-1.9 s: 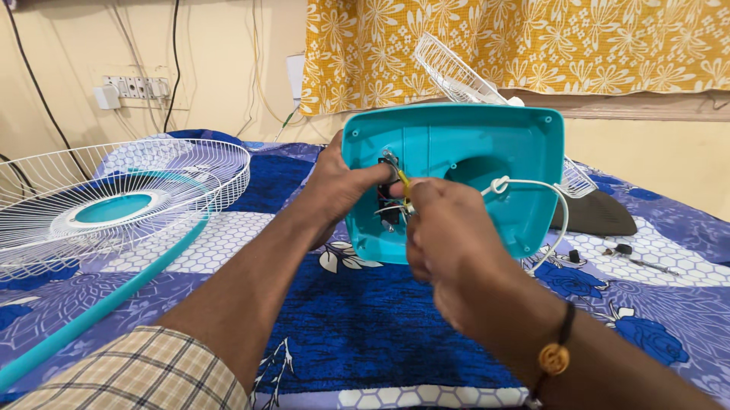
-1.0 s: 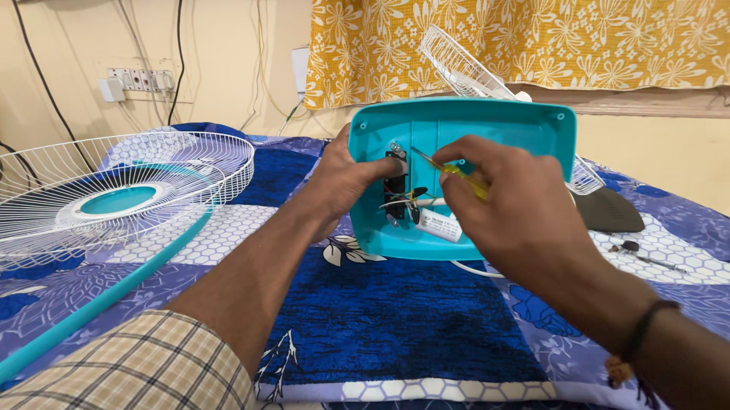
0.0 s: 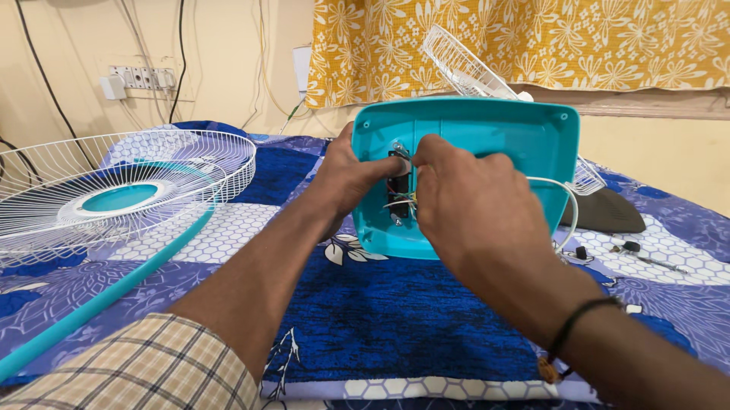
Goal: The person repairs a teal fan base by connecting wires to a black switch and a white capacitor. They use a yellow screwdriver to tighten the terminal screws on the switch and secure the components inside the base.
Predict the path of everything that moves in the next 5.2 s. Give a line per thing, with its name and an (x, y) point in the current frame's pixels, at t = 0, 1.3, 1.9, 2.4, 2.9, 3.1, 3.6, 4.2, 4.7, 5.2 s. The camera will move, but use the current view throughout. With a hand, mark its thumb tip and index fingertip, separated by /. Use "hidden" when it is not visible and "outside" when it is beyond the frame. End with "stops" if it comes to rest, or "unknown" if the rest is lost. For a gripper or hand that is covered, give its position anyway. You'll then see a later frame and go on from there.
yellow screwdriver: hidden (469, 160) (446, 171) (446, 170) (432, 164) (432, 167) (442, 163) (456, 149) (452, 165) (448, 169)
left hand: (404, 169)/(389, 134) (409, 164)/(386, 103) (409, 165)/(392, 117) stops
right hand: (422, 169)/(426, 164) (459, 168)/(474, 153) (437, 180)/(450, 167) (437, 179)/(449, 167) (428, 173)/(440, 161) (426, 174)/(442, 163) (445, 163)/(450, 176) (465, 151)/(471, 157) (446, 171)/(458, 160) (439, 179)/(456, 162)

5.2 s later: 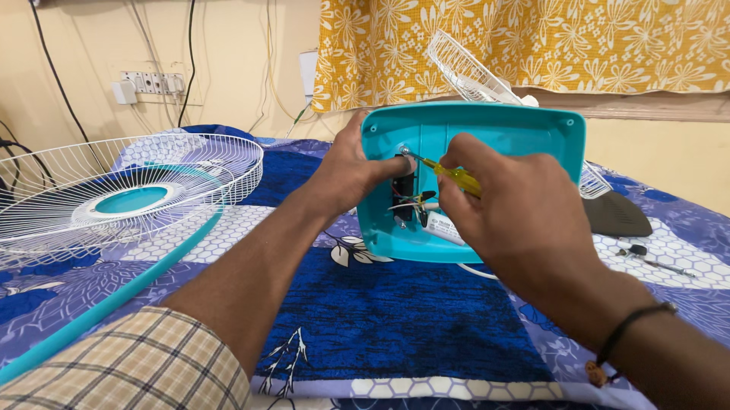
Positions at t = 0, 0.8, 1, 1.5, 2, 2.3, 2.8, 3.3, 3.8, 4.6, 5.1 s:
yellow screwdriver: (449, 174) (442, 170) (445, 171) (439, 179) (471, 158) (472, 158) (459, 166) (455, 168) (441, 179) (412, 171) (421, 183)
right hand: (441, 184)/(457, 167) (436, 176)/(450, 164) (438, 175)/(456, 168) (451, 179)/(467, 194) (483, 162)/(484, 162) (462, 169)/(474, 148) (449, 176)/(455, 159) (446, 178)/(457, 164) (424, 181)/(448, 172) (417, 176)/(419, 196) (431, 191)/(409, 188)

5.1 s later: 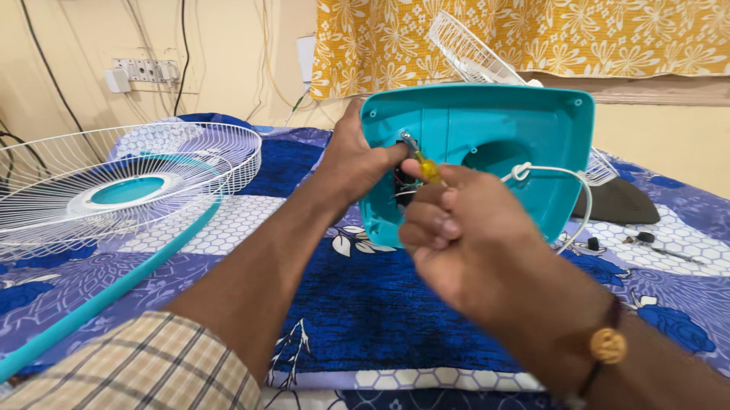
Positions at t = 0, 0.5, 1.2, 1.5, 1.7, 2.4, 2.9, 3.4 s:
yellow screwdriver: (428, 169) (471, 150) (454, 157) (423, 146) (419, 146) (420, 161) (467, 146) (464, 152)
right hand: (438, 177)/(415, 174) (470, 156)/(466, 147) (447, 162)/(439, 144) (438, 162)/(430, 152) (431, 164)/(431, 158) (424, 168)/(428, 169) (485, 187)/(463, 164) (449, 156)/(444, 136)

